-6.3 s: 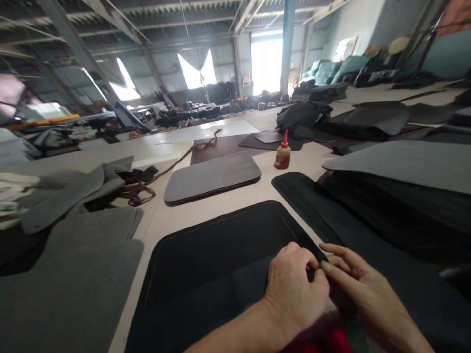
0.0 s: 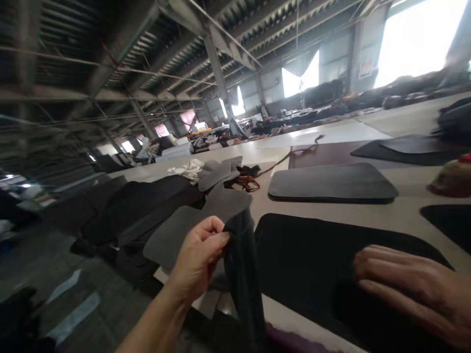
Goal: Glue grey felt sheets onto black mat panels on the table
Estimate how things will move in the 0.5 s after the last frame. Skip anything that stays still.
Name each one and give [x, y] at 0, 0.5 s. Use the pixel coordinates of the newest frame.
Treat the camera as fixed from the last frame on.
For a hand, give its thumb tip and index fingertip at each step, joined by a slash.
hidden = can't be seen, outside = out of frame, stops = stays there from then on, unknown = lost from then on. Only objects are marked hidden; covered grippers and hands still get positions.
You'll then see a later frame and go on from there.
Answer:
black fabric strip: [244, 279] [279, 283]
left hand: [233, 233]/[218, 240] [284, 230]/[270, 236]
right hand: [359, 285]/[365, 297] [310, 240]/[311, 257]

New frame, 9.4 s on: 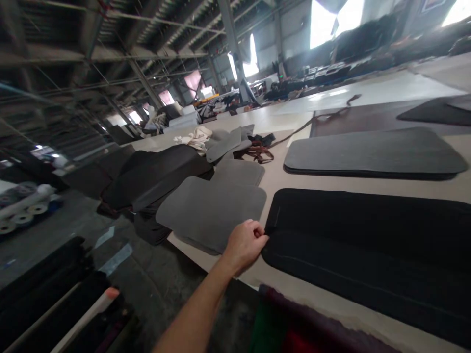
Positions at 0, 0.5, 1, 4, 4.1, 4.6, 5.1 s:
black fabric strip: [368, 267] [375, 277] [349, 278] stops
glue bottle with red nozzle: hidden outside outside hidden [350, 240] [303, 251] [292, 248]
left hand: [264, 238]/[262, 241] [259, 238]/[261, 234] [373, 337]/[356, 254] [270, 261]/[260, 232] [271, 260]/[259, 230] stops

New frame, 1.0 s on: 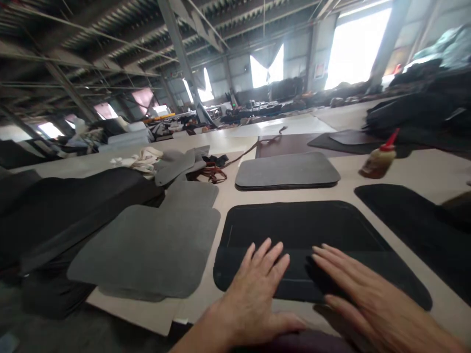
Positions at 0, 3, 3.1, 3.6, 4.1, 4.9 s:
glue bottle with red nozzle: [379, 161] hidden [275, 248] [235, 271] [225, 271] [222, 267]
left hand: [303, 332]/[288, 258] [222, 288]/[211, 258] [223, 287]/[211, 256] [227, 287]/[210, 254] [227, 287]/[211, 254] [229, 285]/[225, 270]

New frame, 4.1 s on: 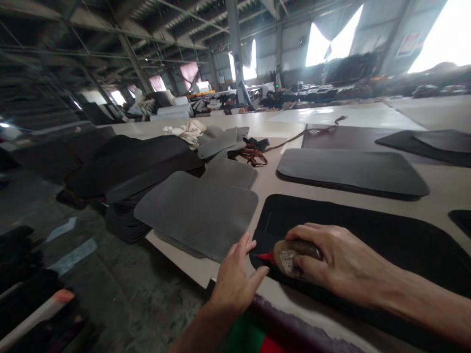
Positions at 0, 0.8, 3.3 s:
glue bottle with red nozzle: [293, 258] [292, 252] outside
left hand: [261, 268]/[248, 233] [263, 267]/[260, 252] [264, 267]/[256, 247]
right hand: [301, 256]/[288, 251] [301, 247]/[292, 248] outside

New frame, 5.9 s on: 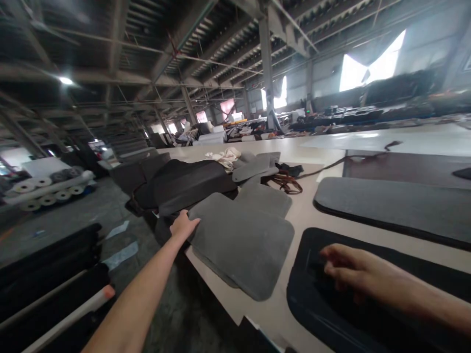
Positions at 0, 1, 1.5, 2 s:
grey felt sheet: [241, 240] [247, 174] [316, 194] [419, 217]
right hand: [328, 274]/[322, 261] [285, 251]/[279, 260] [406, 242]/[394, 225] unknown

